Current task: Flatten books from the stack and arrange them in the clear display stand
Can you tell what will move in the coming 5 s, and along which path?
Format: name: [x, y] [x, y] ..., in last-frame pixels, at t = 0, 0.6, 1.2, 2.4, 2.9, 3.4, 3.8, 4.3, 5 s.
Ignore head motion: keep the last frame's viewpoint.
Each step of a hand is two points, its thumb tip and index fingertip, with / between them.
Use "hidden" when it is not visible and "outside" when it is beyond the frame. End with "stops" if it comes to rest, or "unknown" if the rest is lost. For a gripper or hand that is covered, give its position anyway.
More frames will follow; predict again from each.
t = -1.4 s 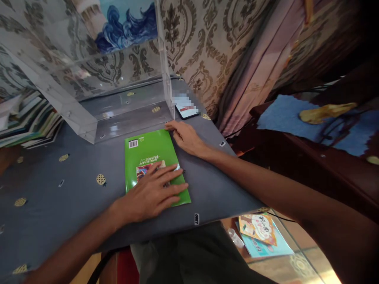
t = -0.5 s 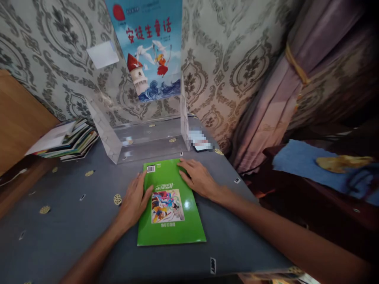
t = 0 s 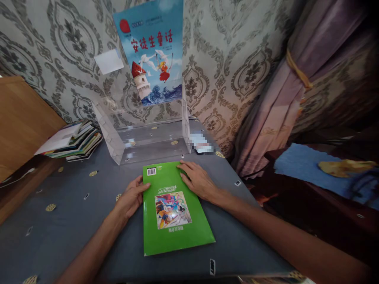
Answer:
green illustrated Journey to the West book: [172, 203] [159, 188] [157, 163] [172, 196] stops
left hand: [154, 183]/[151, 176] [141, 170]/[137, 156] [135, 166]/[134, 163] [152, 182]/[157, 174] [150, 175]/[154, 168] [151, 175]/[155, 168] [150, 175]/[154, 168] [151, 175]/[154, 168] [180, 187]/[186, 176]
right hand: [181, 173]/[175, 168] [168, 173]/[171, 174] [185, 166]/[176, 159] [196, 191]/[178, 191] [156, 176]/[145, 164] [164, 174]/[157, 164] [185, 169]/[178, 159] [186, 168]/[181, 154] [191, 164]/[180, 157]

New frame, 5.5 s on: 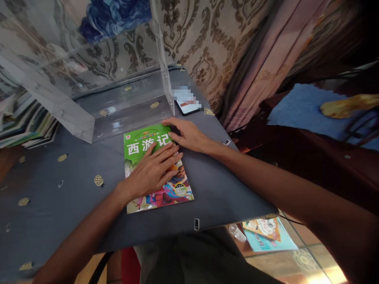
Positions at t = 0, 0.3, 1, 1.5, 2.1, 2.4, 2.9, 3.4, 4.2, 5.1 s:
green illustrated Journey to the West book: [154, 165] [154, 165] [154, 165] [154, 165] [154, 165] [154, 165] [153, 166] [155, 163] [136, 174] [136, 172]
left hand: [177, 169]/[183, 155] [183, 194]/[192, 181] [180, 207]/[194, 202] [181, 213]/[192, 203] [127, 163]/[121, 147] [118, 153]/[117, 148] [126, 142]/[132, 143] [121, 137]/[132, 139] [126, 140]/[125, 131] [157, 159]/[151, 132]
right hand: [171, 133]/[160, 124] [170, 134]/[159, 125] [169, 135]/[159, 128] [165, 161]/[159, 146] [165, 178]/[161, 153] [166, 179]/[161, 153] [167, 172]/[167, 145] [163, 132]/[164, 140] [147, 155]/[146, 152] [159, 138]/[143, 156]

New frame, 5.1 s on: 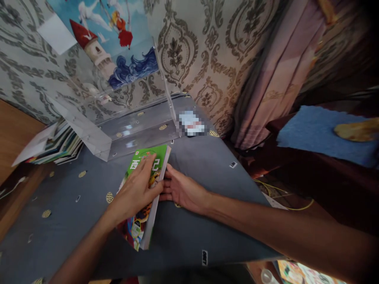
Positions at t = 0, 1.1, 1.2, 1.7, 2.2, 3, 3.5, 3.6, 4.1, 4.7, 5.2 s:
green illustrated Journey to the West book: [143, 192] [144, 183] [145, 183] [146, 183] [148, 188] [149, 187] [149, 186] [149, 186] [149, 188] stops
left hand: [162, 180]/[158, 155] [145, 240]/[149, 201] [147, 239]/[151, 203] [137, 226]/[148, 211] [139, 222]/[149, 208] [147, 225]/[155, 213] [152, 225]/[156, 210] [150, 224]/[156, 211] [159, 228]/[163, 217] [153, 215]/[159, 207] [140, 172]/[143, 164]
right hand: [164, 161]/[149, 177] [158, 171]/[155, 170] [159, 170]/[156, 170] [162, 168]/[160, 172] [170, 211]/[161, 182] [167, 217]/[167, 184] [165, 215]/[167, 188] [168, 218]/[168, 187] [179, 218]/[162, 221] [175, 216]/[167, 222] [165, 162]/[162, 152]

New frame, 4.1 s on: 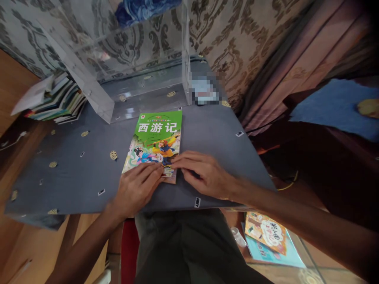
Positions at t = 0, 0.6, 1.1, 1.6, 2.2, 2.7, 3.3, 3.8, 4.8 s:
green illustrated Journey to the West book: [155, 146] [155, 146] [155, 149] [155, 149] [161, 151] [162, 147] [159, 145] [159, 143] [157, 133]
left hand: [162, 176]/[166, 169] [158, 166]/[163, 162] [145, 133]/[148, 126] [147, 126]/[148, 119] [147, 130]/[148, 122] [148, 130]/[148, 122] [143, 126]/[141, 118] [142, 122]/[142, 121] [125, 108]/[125, 106]
right hand: [182, 169]/[166, 171] [178, 170]/[169, 174] [172, 126]/[169, 116] [161, 130]/[164, 117] [156, 130]/[159, 117] [161, 137]/[162, 122] [168, 148]/[163, 132] [169, 145]/[165, 133] unknown

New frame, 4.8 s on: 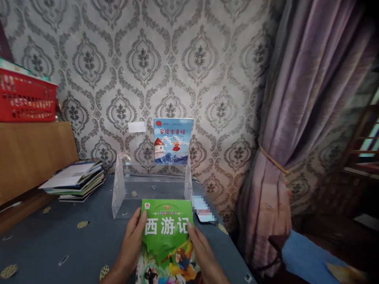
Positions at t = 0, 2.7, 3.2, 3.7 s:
green illustrated Journey to the West book: [166, 254] [166, 239] [163, 242] [166, 236]
left hand: [143, 213]/[141, 208] [141, 209]/[152, 208] [134, 209]/[145, 206] [139, 215]/[137, 228]

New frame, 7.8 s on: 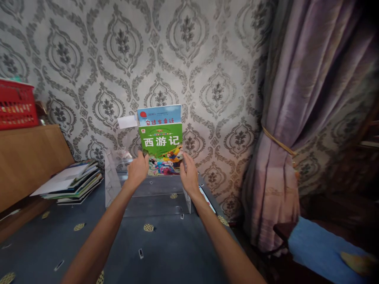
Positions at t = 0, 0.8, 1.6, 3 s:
left hand: [146, 156]/[143, 157] [147, 156]/[143, 158] [147, 158]/[143, 158] [94, 185]/[96, 184]
right hand: [182, 162]/[179, 152] [184, 162]/[182, 152] [184, 162]/[179, 154] [159, 178]/[153, 176]

